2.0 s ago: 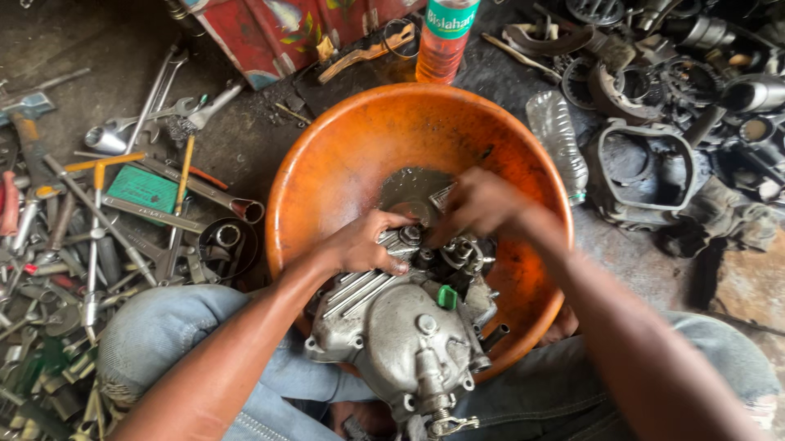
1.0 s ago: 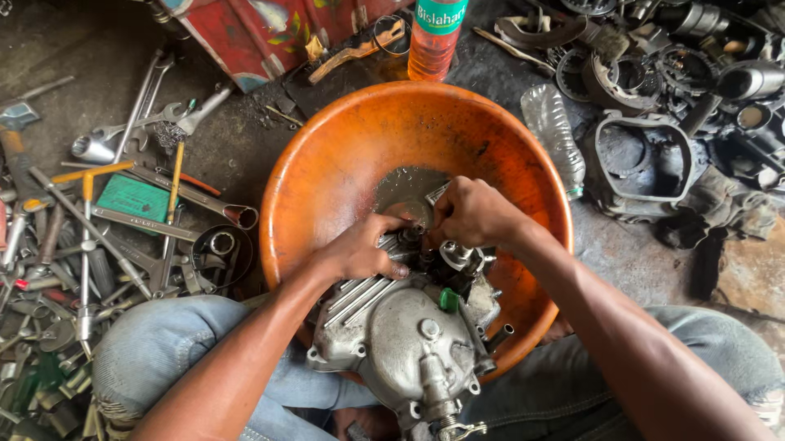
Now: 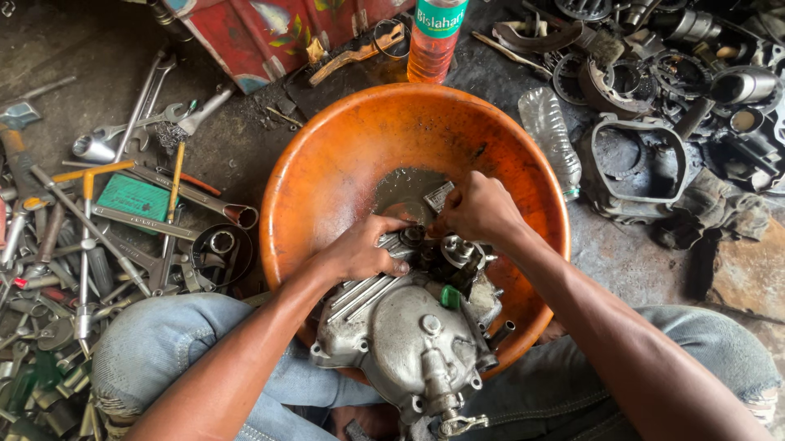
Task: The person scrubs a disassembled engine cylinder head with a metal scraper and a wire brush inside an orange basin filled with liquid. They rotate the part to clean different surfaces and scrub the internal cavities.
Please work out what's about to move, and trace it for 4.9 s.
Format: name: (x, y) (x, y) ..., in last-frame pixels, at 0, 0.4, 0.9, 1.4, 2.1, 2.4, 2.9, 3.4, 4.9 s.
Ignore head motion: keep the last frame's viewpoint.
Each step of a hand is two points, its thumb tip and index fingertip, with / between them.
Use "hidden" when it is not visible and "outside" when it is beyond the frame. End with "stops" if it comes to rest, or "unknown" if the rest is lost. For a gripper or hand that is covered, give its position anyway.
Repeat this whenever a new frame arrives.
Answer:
small abrasive scrubbing piece: hidden hidden (431, 222) (447, 218) (444, 223) (448, 217) (445, 221) (448, 224) hidden
left hand: (409, 274)/(408, 233) (408, 274)/(413, 233) (408, 276)/(398, 204) (405, 273)/(396, 204) (406, 271)/(397, 203) (405, 272)/(400, 205) (405, 272)/(399, 207) (406, 272)/(403, 207) (409, 272)/(412, 211)
right hand: (441, 224)/(443, 226) (434, 235)/(442, 228) (432, 231)/(415, 221) (442, 229)/(435, 223) (442, 229)/(432, 219) (442, 233)/(436, 225) (442, 233)/(436, 225) (444, 234)/(441, 227) (452, 239)/(465, 225)

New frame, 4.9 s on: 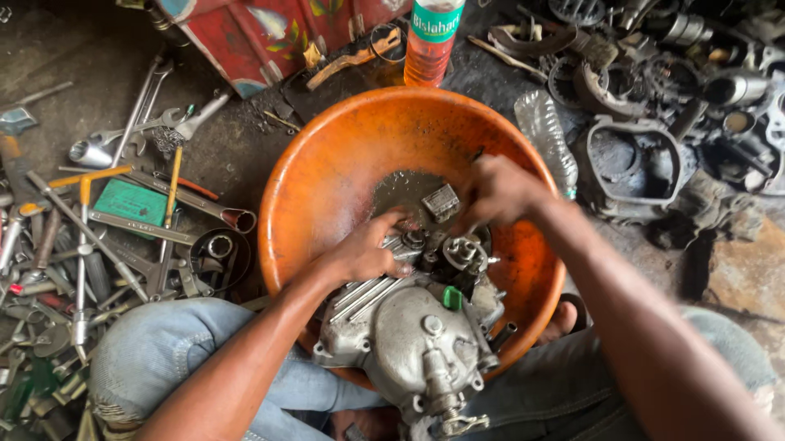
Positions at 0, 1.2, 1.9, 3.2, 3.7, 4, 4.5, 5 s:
silver engine casing: (408, 325) (413, 321) (413, 322) (438, 327) stops
left hand: (408, 272)/(411, 212) (408, 269)/(407, 208) (411, 270)/(413, 210) (420, 237)/(400, 236) (430, 239)/(410, 228) (431, 232)/(412, 223) (415, 234)/(393, 224) (424, 217)/(404, 203)
right hand: (451, 239)/(463, 224) (450, 234)/(458, 223) (440, 243)/(446, 231) (485, 200)/(501, 174) (478, 215)/(494, 186) (478, 218)/(492, 191) stops

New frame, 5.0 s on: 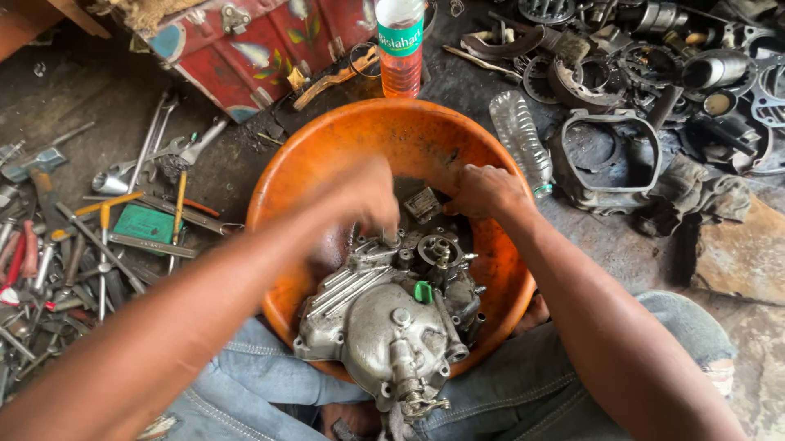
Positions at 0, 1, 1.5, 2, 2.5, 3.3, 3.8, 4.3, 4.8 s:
silver engine casing: (386, 318) (386, 318) (386, 318) (382, 325) (383, 311) (362, 249) (374, 238) (375, 247) (377, 248)
flat metal scraper blade: hidden hidden hidden hidden (446, 178) (448, 178) (430, 169) (419, 176) (411, 175)
left hand: (392, 223)/(372, 210) (409, 216)/(385, 197) (412, 196)/(400, 171) (393, 282)/(347, 247) (384, 261)/(355, 246) (383, 210)/(392, 203) (385, 217)/(404, 189) (388, 226)/(411, 199) (384, 230)/(415, 203)
right hand: (446, 216)/(464, 201) (447, 213)/(466, 195) (414, 221)/(413, 191) (457, 216)/(465, 215) (444, 205)/(445, 200) (430, 190)/(425, 193) (418, 186)/(416, 190) (410, 198)/(412, 201) (407, 200)/(407, 195)

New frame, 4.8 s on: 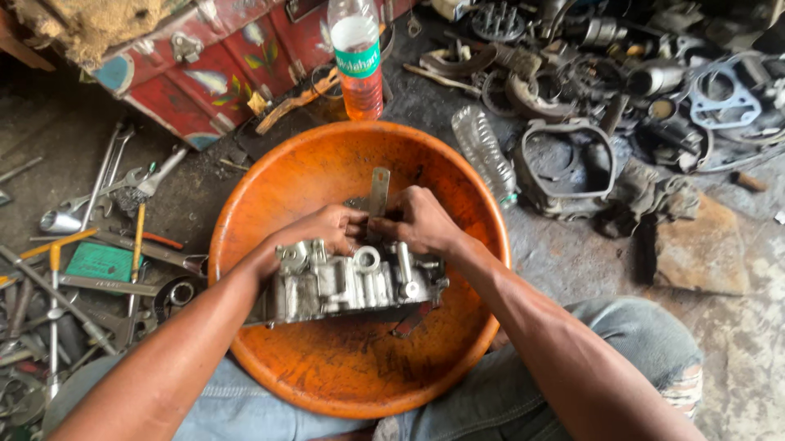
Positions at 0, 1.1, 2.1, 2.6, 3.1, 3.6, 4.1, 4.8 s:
flat metal scraper blade: (378, 202) (377, 203) (375, 209) (379, 206) (387, 213) (383, 214) (402, 207) (404, 212)
right hand: (376, 227)/(375, 222) (375, 230)/(377, 227) (373, 237)/(380, 229) (363, 233)/(378, 225) (378, 235)/(380, 224) (380, 233)/(391, 229) (390, 232)/(386, 224) (395, 232)/(392, 225)

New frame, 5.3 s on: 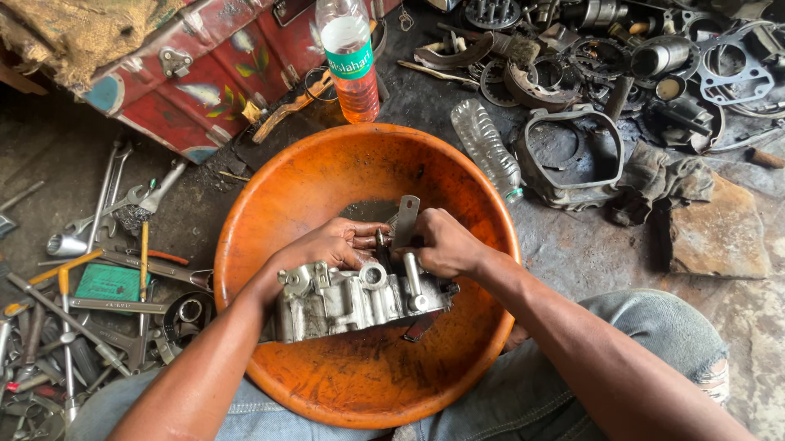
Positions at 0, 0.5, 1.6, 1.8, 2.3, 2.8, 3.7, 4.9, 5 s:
silver engine casing: (356, 298) (356, 296) (364, 310) (362, 308) (350, 286) (361, 298) (386, 292) (294, 252) (292, 259)
flat metal scraper blade: (404, 225) (399, 226) (399, 233) (399, 230) (406, 219) (412, 211) (424, 197) (391, 200) (403, 189)
left hand: (360, 268)/(392, 233) (361, 270)/(394, 233) (378, 276)/(400, 232) (377, 273)/(401, 232) (361, 246)/(377, 228) (362, 343)/(366, 298) (331, 306)/(336, 265) (227, 169)/(269, 184) (212, 161)/(254, 177)
right hand: (399, 251)/(392, 245) (399, 254)/(395, 242) (402, 267)/(407, 260) (399, 265)/(406, 259) (405, 260)/(403, 251) (423, 242)/(424, 234) (418, 220)/(422, 223) (379, 223)/(384, 226) (392, 217)/(395, 217)

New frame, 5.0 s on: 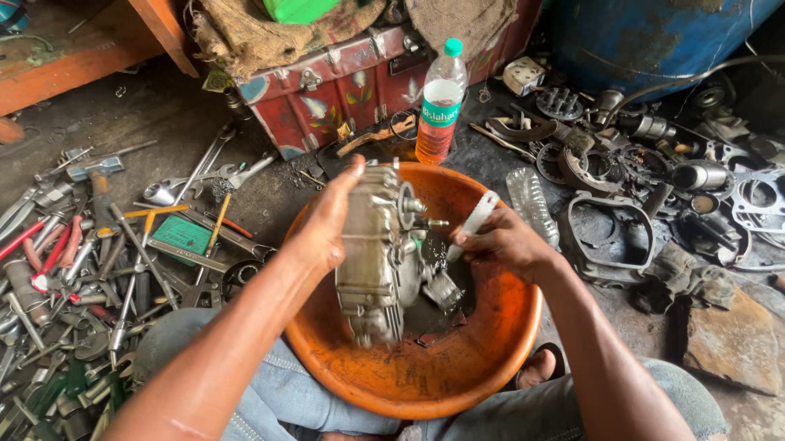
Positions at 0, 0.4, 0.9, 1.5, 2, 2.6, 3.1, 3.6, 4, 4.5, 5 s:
silver engine casing: (378, 251) (389, 289) (402, 291) stops
flat metal scraper blade: (473, 224) (457, 216) (437, 205) (418, 222) (423, 216) (419, 216) (417, 213) (412, 213) (403, 217) (402, 221) (416, 209)
left hand: (357, 161)/(365, 184) (368, 187)/(371, 207) (394, 210)/(402, 216) (396, 223)/(399, 227) (392, 223)/(397, 224) (395, 224)/(397, 229) (393, 223)/(399, 227) (391, 226)/(399, 230) (392, 224)/(402, 229) (391, 223)/(400, 229) (399, 223)/(402, 229)
right hand: (460, 243)/(460, 246) (465, 266)/(471, 263) (416, 219)/(412, 223) (404, 239)/(403, 239) (402, 233)/(398, 237) (396, 236)/(392, 238) (396, 236)/(392, 236) (394, 241)/(391, 237) (395, 243)/(391, 239) (395, 249)/(394, 244) (402, 228)/(400, 233)

